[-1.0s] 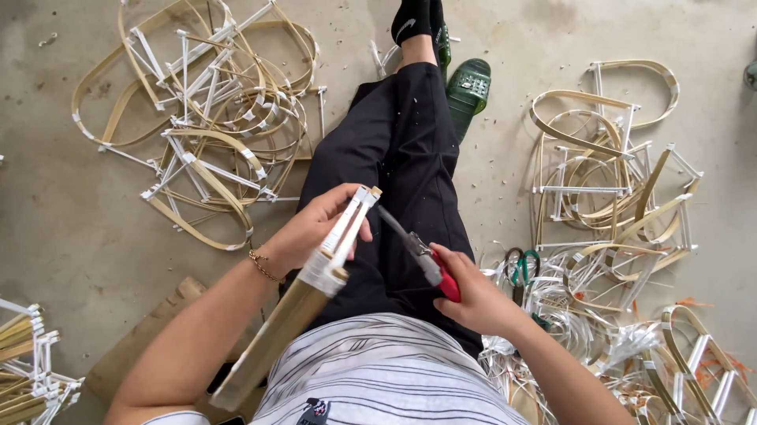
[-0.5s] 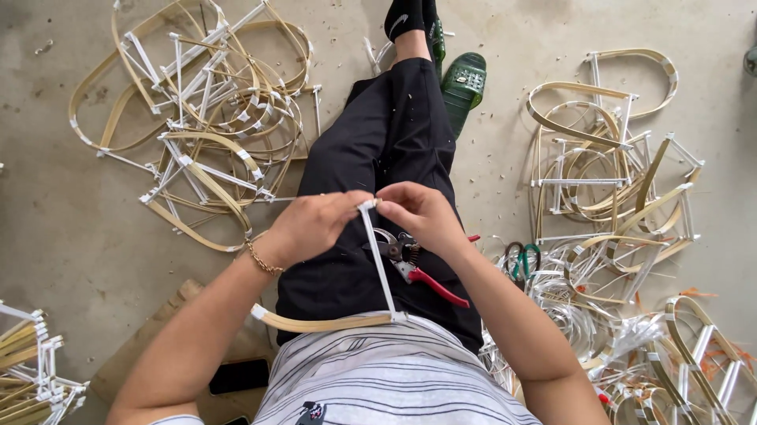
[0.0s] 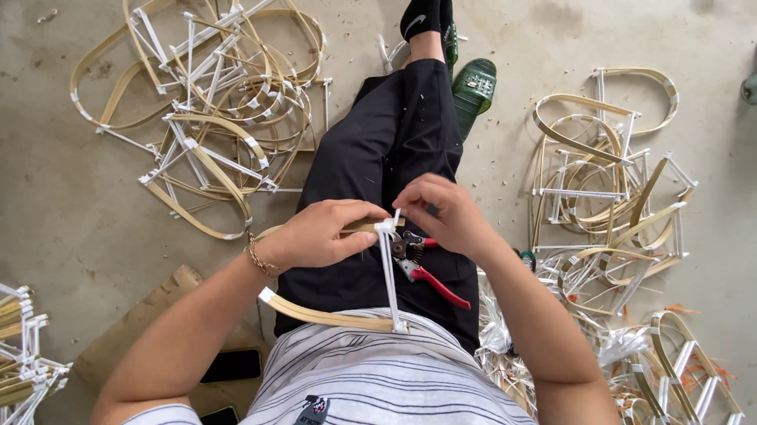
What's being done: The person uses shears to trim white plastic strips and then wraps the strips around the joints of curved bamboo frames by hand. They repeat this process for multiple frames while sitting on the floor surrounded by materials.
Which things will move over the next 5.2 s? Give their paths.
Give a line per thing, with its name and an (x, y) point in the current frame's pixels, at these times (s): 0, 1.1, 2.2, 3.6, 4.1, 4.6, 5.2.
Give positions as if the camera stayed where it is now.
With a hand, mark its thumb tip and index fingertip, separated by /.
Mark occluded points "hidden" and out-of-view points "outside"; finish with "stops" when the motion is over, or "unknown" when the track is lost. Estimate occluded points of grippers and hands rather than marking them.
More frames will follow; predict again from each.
curved bamboo frame with white bindings: (337, 274) (297, 241) (303, 254) (312, 258) (314, 259) (317, 254) (319, 254)
left hand: (372, 233)/(386, 219) (394, 227)/(391, 214) (409, 251)/(394, 247) (413, 256)/(422, 223) (415, 252)/(414, 239) (421, 253)/(417, 234) (422, 249)/(407, 242)
right hand: (405, 212)/(400, 205) (441, 208)/(436, 197) (424, 246)/(425, 245) (430, 242)/(430, 223) (429, 239)/(432, 231) (427, 237)/(429, 231) (433, 239)/(435, 244)

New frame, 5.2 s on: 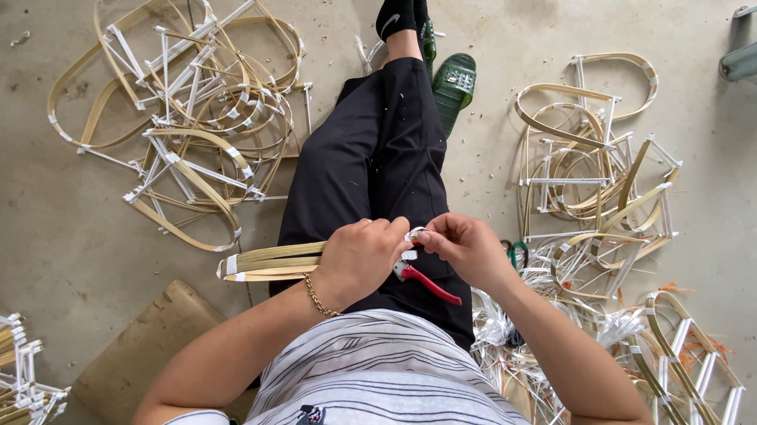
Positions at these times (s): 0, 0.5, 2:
left hand: (410, 246)/(394, 240) (409, 243)/(403, 226) (402, 237)/(400, 222)
right hand: (422, 235)/(424, 240) (420, 227)/(423, 237) (419, 234)/(417, 219)

